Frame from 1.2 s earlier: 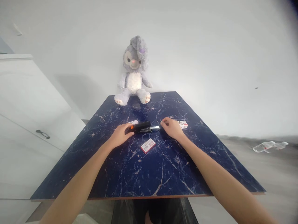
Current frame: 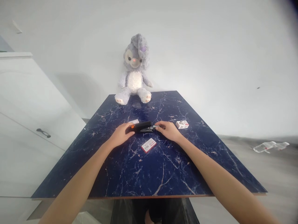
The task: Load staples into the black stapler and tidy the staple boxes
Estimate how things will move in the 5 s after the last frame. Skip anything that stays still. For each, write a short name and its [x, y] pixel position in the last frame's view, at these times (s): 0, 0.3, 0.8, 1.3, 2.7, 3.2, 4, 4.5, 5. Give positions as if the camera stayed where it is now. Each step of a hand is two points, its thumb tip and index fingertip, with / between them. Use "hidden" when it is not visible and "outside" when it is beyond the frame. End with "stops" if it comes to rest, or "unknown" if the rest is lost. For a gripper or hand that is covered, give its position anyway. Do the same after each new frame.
black stapler with orange button: [142, 127] [142, 127] [142, 127] [141, 126] [145, 132] [150, 129] stops
red and white staple box: [149, 146] [149, 146] [149, 146] [149, 146] [149, 146] [149, 146] [149, 146] [145, 151] [151, 159]
red and white staple box: hidden hidden hidden hidden [122, 127] [122, 127] [128, 129] [135, 130] [135, 135]
left hand: [134, 132]/[134, 125] [134, 132]/[134, 125] [134, 132]/[134, 124] [135, 132]/[135, 123] [138, 132]/[140, 125] [142, 138]/[147, 126] [133, 129]/[133, 126] [136, 136]/[137, 127] [138, 141]/[139, 126]
right hand: [157, 127]/[155, 126] [157, 128]/[155, 127] [157, 128]/[155, 128] [157, 134]/[155, 120] [145, 141]/[147, 123] [149, 135]/[151, 120] [147, 140]/[146, 126] [147, 147]/[142, 143] [158, 172]/[141, 152]

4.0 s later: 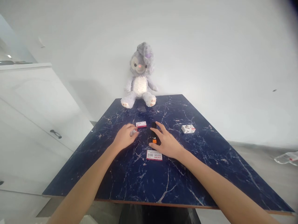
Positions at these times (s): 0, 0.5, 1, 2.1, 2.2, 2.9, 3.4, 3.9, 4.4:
red and white staple box: [155, 156] [149, 154] [155, 163] [152, 140] [151, 141] [152, 145] stops
red and white staple box: [133, 132] [140, 134] [140, 138] hidden hidden hidden hidden hidden hidden
red and white staple box: [141, 124] [141, 124] [141, 124] [141, 124] [141, 124] [144, 130] [150, 140] [151, 137] [152, 139]
small white box with black picture: [188, 129] [188, 129] [188, 129] [185, 128] [184, 127] [175, 128] [170, 130] [166, 127] [146, 130]
left hand: [138, 132]/[138, 129] [141, 139]/[142, 130] [143, 144]/[143, 129] [153, 147]/[151, 127] [155, 149]/[153, 127] [142, 135]/[143, 131] [148, 144]/[146, 138] [156, 149]/[154, 132] [140, 127]/[142, 124]
right hand: [151, 144]/[150, 129] [152, 150]/[147, 147] [162, 177]/[146, 156] [175, 123]/[179, 122] [179, 126]/[185, 124] [173, 128]/[175, 126] [168, 130]/[170, 128] [167, 130]/[167, 126] [146, 128]/[144, 125]

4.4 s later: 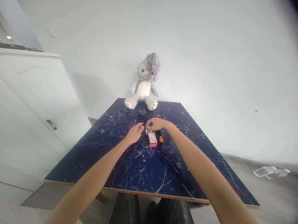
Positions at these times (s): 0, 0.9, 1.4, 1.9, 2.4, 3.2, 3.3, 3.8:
black stapler with orange button: [160, 137] [162, 132] [163, 133] [162, 133] [162, 133] [162, 133] [162, 132] [176, 125]
red and white staple box: [152, 138] [152, 138] [154, 139] [155, 139] [155, 139] [154, 140] [153, 139] [167, 133]
small white box with black picture: [149, 129] [153, 131] [154, 131] [154, 130] [154, 130] [153, 131] [153, 130] [166, 126]
left hand: [143, 126]/[144, 124] [153, 133]/[149, 137] [155, 147]/[152, 138] [156, 145]/[151, 143] [156, 145]/[147, 146] [154, 149]/[150, 124] [154, 148]/[150, 124] [168, 139]/[163, 122]
right hand: [148, 128]/[147, 125] [161, 132]/[162, 139] [161, 132]/[161, 138] [161, 132]/[160, 137] [161, 132]/[161, 137] [161, 132]/[161, 137] [161, 132]/[161, 137] [172, 129]/[172, 129]

